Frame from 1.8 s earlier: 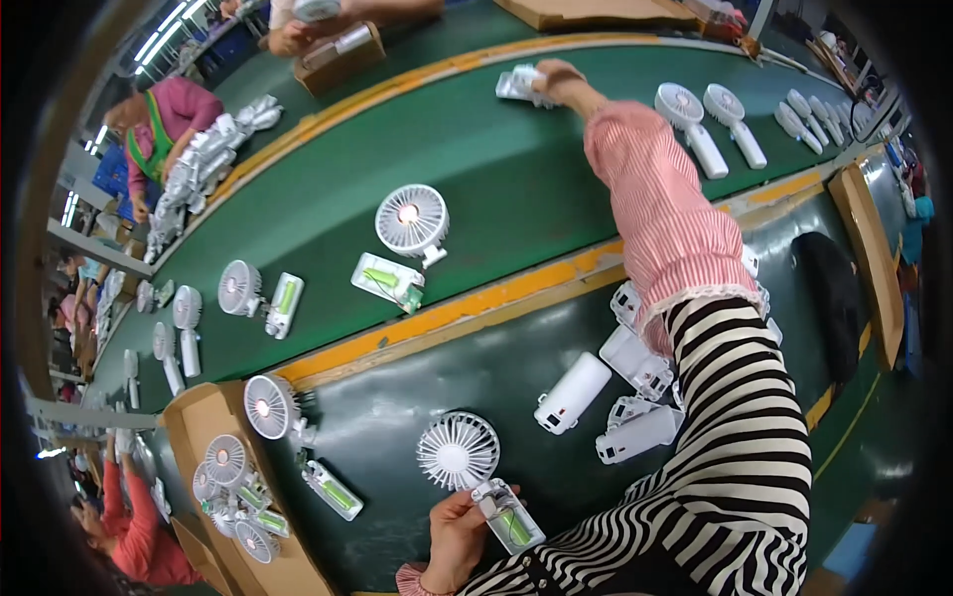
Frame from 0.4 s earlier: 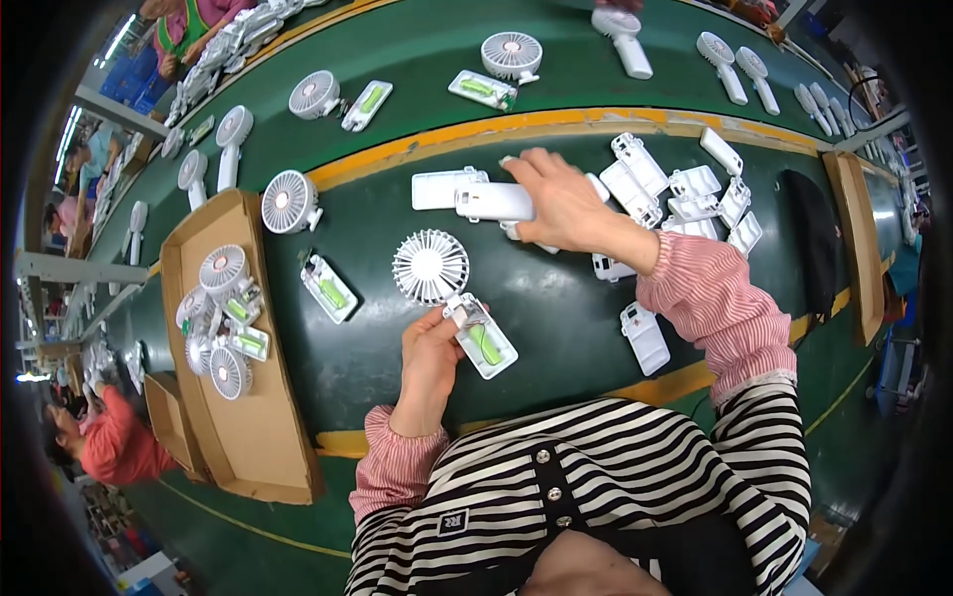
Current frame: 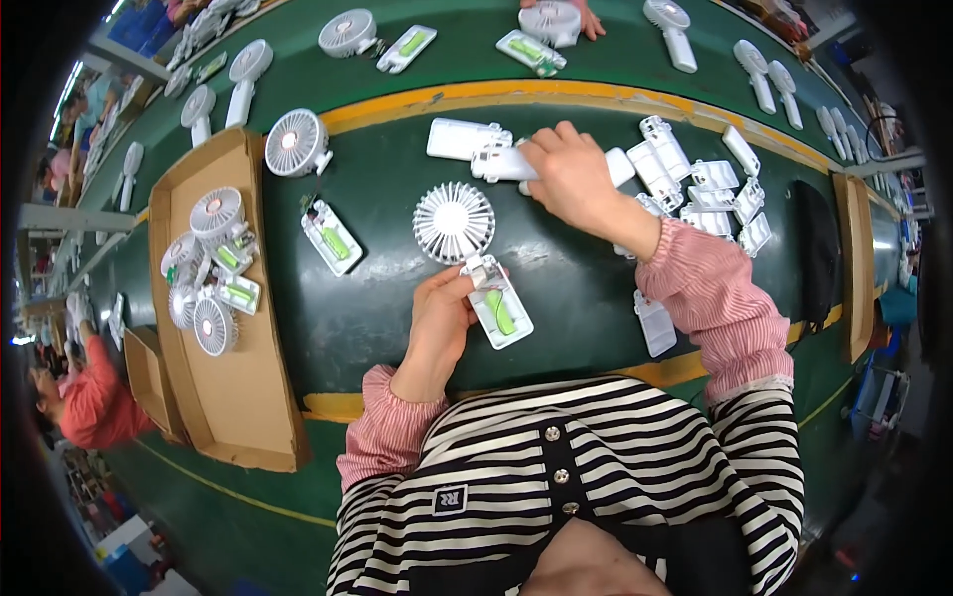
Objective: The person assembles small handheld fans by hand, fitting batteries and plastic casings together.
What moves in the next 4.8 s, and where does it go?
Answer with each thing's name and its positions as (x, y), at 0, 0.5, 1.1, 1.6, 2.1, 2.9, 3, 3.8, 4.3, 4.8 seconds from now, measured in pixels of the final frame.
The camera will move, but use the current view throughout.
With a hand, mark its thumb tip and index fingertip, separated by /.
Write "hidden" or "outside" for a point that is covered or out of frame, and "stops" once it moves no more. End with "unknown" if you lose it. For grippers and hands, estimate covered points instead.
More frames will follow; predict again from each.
white handheld fan: (471, 256) (463, 249) (468, 238) (464, 234) (470, 233) (503, 229) (503, 229) (491, 224) (597, 63) (699, 31)
white plastic handle cover: (508, 164) (526, 197) (505, 281) (500, 277) (505, 280) (531, 280) (531, 279) (524, 273) (633, 102) (712, 57)
left hand: (477, 274)/(487, 265) (492, 269)/(504, 262) (474, 251)/(507, 249) (472, 247)/(511, 248) (504, 255)/(519, 260) (504, 260)/(518, 260) (504, 260)/(519, 260) (520, 275)/(523, 256) (493, 261)/(500, 242) (490, 273)/(494, 251)
right hand: (538, 189)/(528, 151) (561, 234)/(557, 173) (535, 324)/(540, 265) (528, 321)/(534, 262) (526, 326)/(537, 265) (520, 314)/(527, 318) (517, 311)/(523, 313) (512, 302)/(519, 297) (630, 138)/(634, 118) (554, 9)/outside

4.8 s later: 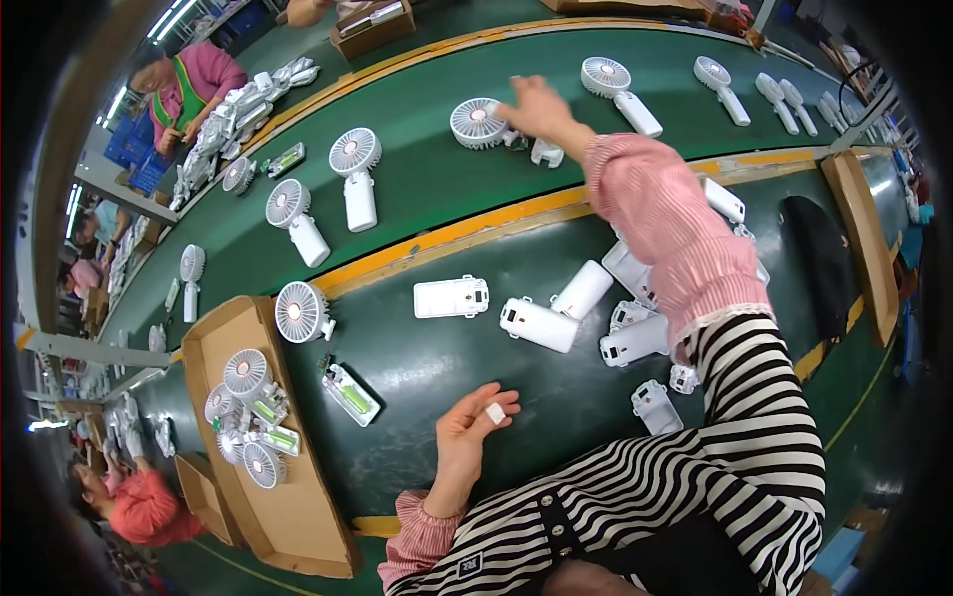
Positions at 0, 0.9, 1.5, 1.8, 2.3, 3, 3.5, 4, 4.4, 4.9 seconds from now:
white handheld fan: (494, 130) (487, 303) (516, 346) (525, 367) (505, 372) (463, 378) (490, 396) (482, 384) (482, 395) (485, 398)
left hand: (494, 409)/(495, 386) (529, 416)/(506, 345) (502, 409)/(520, 390) (507, 399)/(513, 385) (520, 421)/(522, 394) (466, 393)/(480, 394) (488, 409)/(504, 401) (471, 402)/(491, 389) (475, 403)/(495, 396) (465, 404)/(487, 395)
right hand: (504, 115)/(522, 90) (502, 269)/(452, 274) (547, 312)/(503, 323) (566, 347)/(521, 352) (522, 368)/(509, 335) (527, 418)/(518, 403) (504, 425)/(490, 420) (519, 428)/(518, 427) (522, 420)/(512, 417) (517, 406)/(505, 405)

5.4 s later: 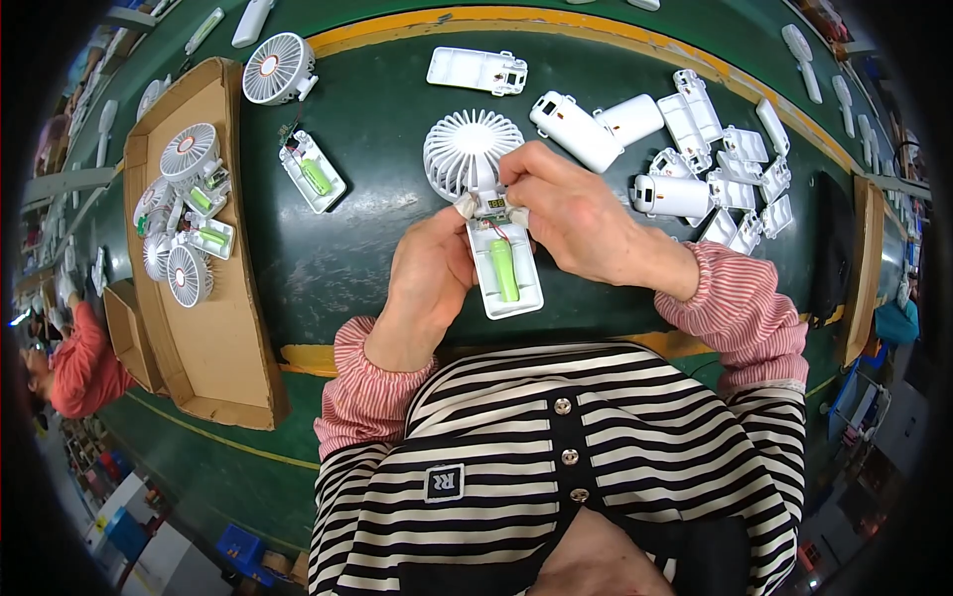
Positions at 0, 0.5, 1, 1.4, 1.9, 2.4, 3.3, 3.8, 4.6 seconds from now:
white handheld fan: (485, 200) (486, 199) (487, 199) (490, 197) (475, 188) (469, 182) (466, 197) (485, 197) (482, 190)
white plastic handle cover: (576, 130) (576, 130) (576, 130) (576, 130) (576, 130) (576, 130) (568, 130) (574, 179) (519, 241)
left hand: (463, 197)/(494, 196) (477, 209)/(500, 205) (494, 221)/(508, 216) (493, 216)/(506, 213) (485, 205)/(497, 196) (478, 200)/(489, 190) (475, 215)/(489, 209) (494, 214)/(513, 210) (464, 194)/(505, 194)
right hand: (533, 213)/(517, 201) (529, 234)/(527, 219) (525, 234)/(526, 227) (525, 233)/(528, 226) (527, 299)/(507, 254) (548, 259)/(531, 204) (577, 165)/(578, 120) (583, 204)/(587, 149) (524, 266)/(536, 234)

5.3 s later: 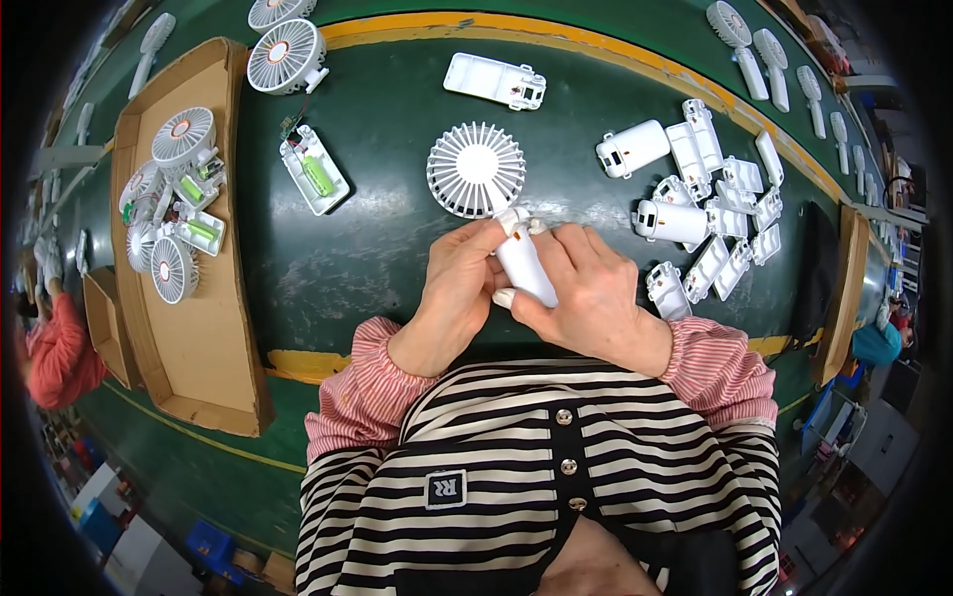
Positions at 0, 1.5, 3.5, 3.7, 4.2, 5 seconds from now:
white handheld fan: (493, 206) (511, 205) outside outside outside hidden
white handheld fan with open battery casing: hidden hidden outside outside outside (626, 136)
white plastic handle cover: (526, 261) (540, 260) (771, 11) (771, 11) (771, 11) hidden
left hand: (507, 218)/(521, 223) (517, 243)/(520, 211) (535, 253)/(542, 224) (519, 254)/(528, 224) (522, 268)/(534, 238) (484, 175)/(500, 136)
right hand: (525, 288)/(544, 242) (513, 266)/(513, 250) outside outside outside (698, 153)/(658, 121)

